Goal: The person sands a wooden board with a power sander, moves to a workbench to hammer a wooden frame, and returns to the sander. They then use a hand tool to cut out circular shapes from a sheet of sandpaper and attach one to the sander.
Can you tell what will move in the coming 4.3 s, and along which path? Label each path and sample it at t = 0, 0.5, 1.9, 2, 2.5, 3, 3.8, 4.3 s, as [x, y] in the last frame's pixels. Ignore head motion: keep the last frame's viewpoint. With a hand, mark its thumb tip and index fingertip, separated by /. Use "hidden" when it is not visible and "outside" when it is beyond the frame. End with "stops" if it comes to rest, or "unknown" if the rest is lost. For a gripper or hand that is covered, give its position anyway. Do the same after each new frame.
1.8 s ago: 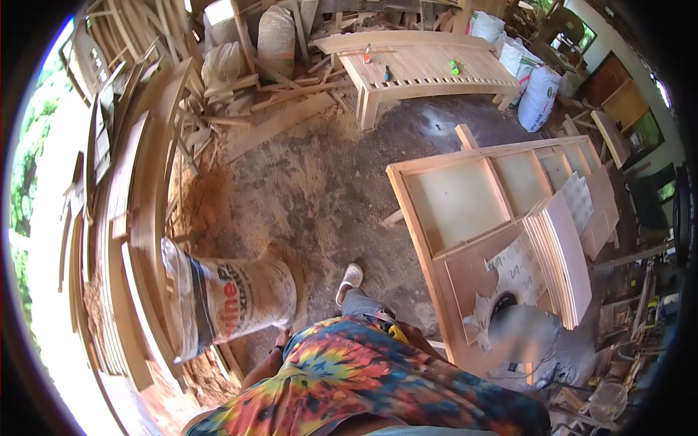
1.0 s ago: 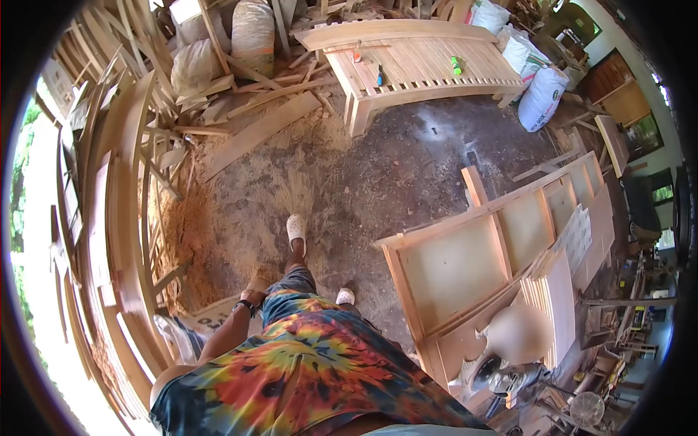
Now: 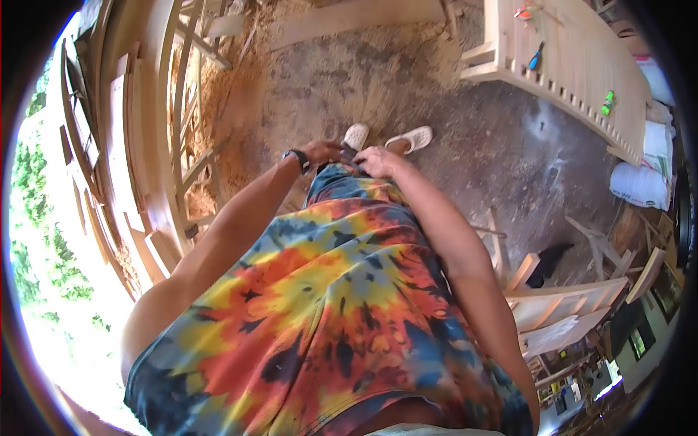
thin dark pencil: hidden hidden hidden [493, 231] [400, 347] [373, 388] hidden hidden
left hand: [338, 158]/[344, 151] [397, 135]/[393, 133] [527, 175]/[525, 166] [506, 232]/[505, 223] [405, 349]/[401, 344] [428, 388]/[434, 382] [427, 392]/[446, 389] [426, 395]/[444, 394]
right hand: [358, 168]/[352, 163] [425, 123]/[412, 117] [483, 183]/[488, 181] [478, 231]/[485, 229] [394, 353]/[402, 347] [371, 390]/[374, 386] [410, 386]/[417, 387] [410, 388]/[416, 387]

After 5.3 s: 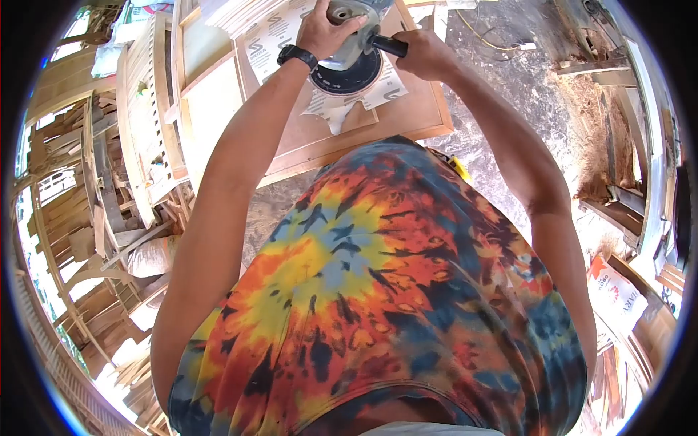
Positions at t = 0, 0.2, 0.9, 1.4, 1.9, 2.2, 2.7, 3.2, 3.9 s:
right hand: [402, 57]/[395, 45] [402, 57]/[394, 42] [403, 55]/[392, 37] [404, 54]/[393, 36] [404, 58]/[394, 38] [404, 58]/[394, 37] [406, 62]/[396, 42] [404, 63]/[394, 41] [435, 43]/[436, 20]

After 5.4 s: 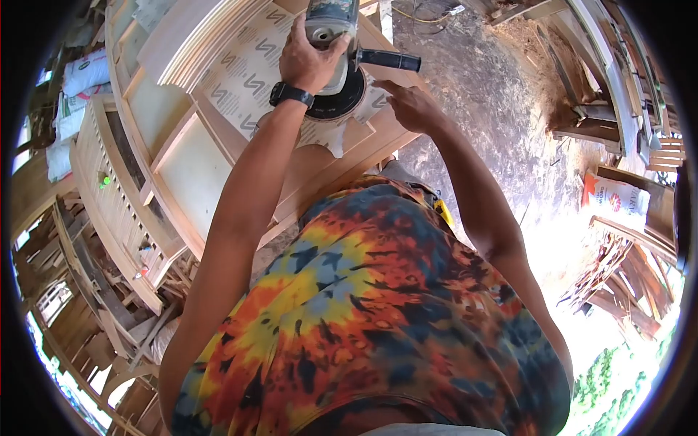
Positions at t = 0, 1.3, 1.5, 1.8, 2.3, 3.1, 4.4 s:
power disc sander with side handle: [332, 28] [329, 29] [328, 31] [329, 39] [329, 39] [340, 31] [357, 50]
thin dark pencil: [372, 84] [363, 69] [371, 85] [364, 100] [355, 112] hidden hidden
left hand: [348, 38]/[304, 15] [349, 37]/[305, 13] [349, 35]/[300, 9] [347, 34]/[297, 9] [345, 31]/[296, 12] [356, 28]/[310, 8] [369, 26]/[318, 0]
right hand: [387, 99]/[376, 86] [377, 78]/[367, 69] [380, 95]/[377, 90] [369, 113]/[372, 114] [363, 120]/[368, 120] [338, 119]/[344, 115] [315, 109]/[318, 103]

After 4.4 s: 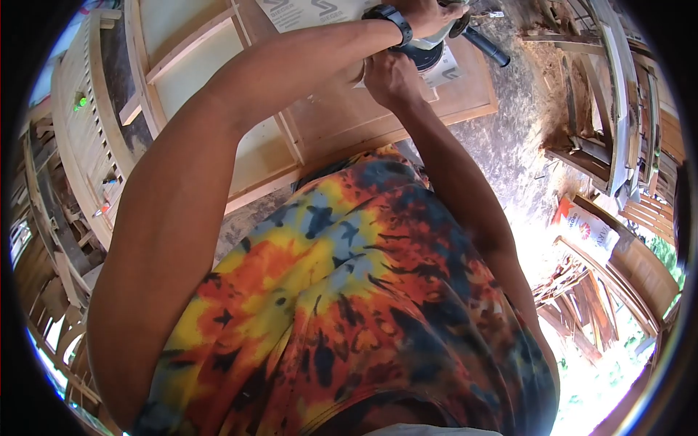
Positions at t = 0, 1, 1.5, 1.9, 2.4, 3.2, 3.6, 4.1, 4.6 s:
power disc sander with side handle: [442, 22] outside outside outside outside outside outside outside outside
thin dark pencil: hidden hidden [335, 45] [340, 15] outside outside outside outside outside
left hand: [465, 6]/outside [441, 11]/outside [443, 9]/outside [437, 9]/outside [437, 8]/outside [437, 8]/outside [436, 7]/outside [436, 8]/outside [436, 1]/outside
right hand: [370, 61]/[374, 55] [325, 19]/[320, 26] [333, 28]/[333, 38] [344, 3]/[340, 9] outside outside outside outside outside

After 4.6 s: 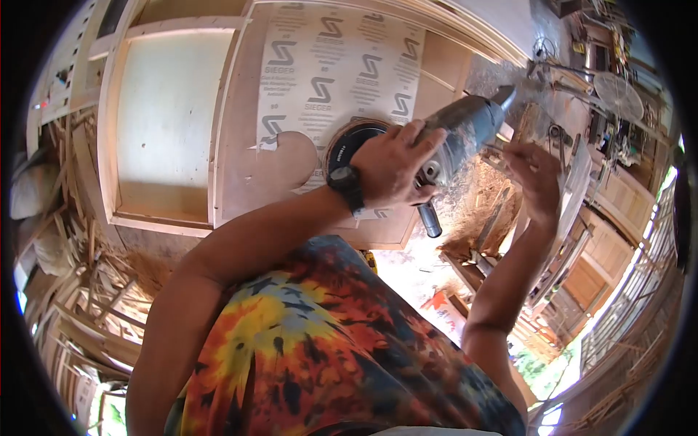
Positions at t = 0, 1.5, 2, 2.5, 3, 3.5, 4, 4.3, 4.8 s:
power disc sander with side handle: [442, 142] [418, 135] [424, 139] [419, 137] [430, 142] [419, 139] [420, 133] [427, 134] [515, 45]
thin dark pencil: [496, 149] [405, 134] [410, 164] [406, 163] [425, 177] [445, 178] [438, 174] [443, 181] [495, 109]
left hand: [430, 186]/[440, 130] [414, 173]/[401, 108] [417, 174]/[406, 110] [405, 170]/[400, 110] [406, 170]/[415, 117] [428, 166]/[425, 100] [451, 151]/[427, 99] [461, 148]/[449, 116] [559, 74]/[538, 34]
right hand: [497, 156]/[495, 149] [403, 149]/[399, 144] [413, 179]/[412, 175] [412, 178]/[409, 166] [432, 188]/[432, 179] [449, 193]/[449, 181] [446, 187]/[441, 175] [447, 194]/[442, 182] [499, 138]/[494, 116]

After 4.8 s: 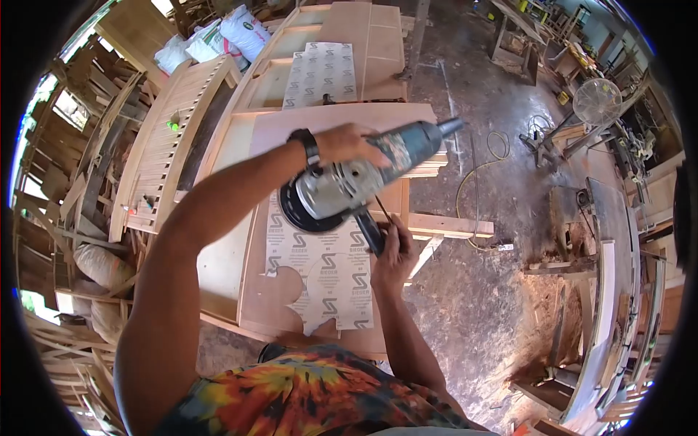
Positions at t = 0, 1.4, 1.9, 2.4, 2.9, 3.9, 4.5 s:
power disc sander with side handle: [365, 169] [295, 115] [323, 115] [340, 240] [320, 225] [298, 214] [289, 227]
thin dark pencil: [385, 213] [394, 221] [388, 275] [460, 235] [429, 188] [414, 220] [391, 288]
left hand: [385, 165]/[388, 148] [313, 171]/[334, 159] [330, 94]/[326, 91] [321, 186]/[316, 190] [295, 181]/[295, 185] [272, 187]/[278, 202] [240, 207]/[250, 212]
right hand: [395, 229]/[392, 218] [403, 230]/[400, 223] [398, 281]/[395, 274] [456, 249]/[456, 238] [435, 199]/[428, 190] [424, 233]/[420, 225] [397, 292]/[399, 289]

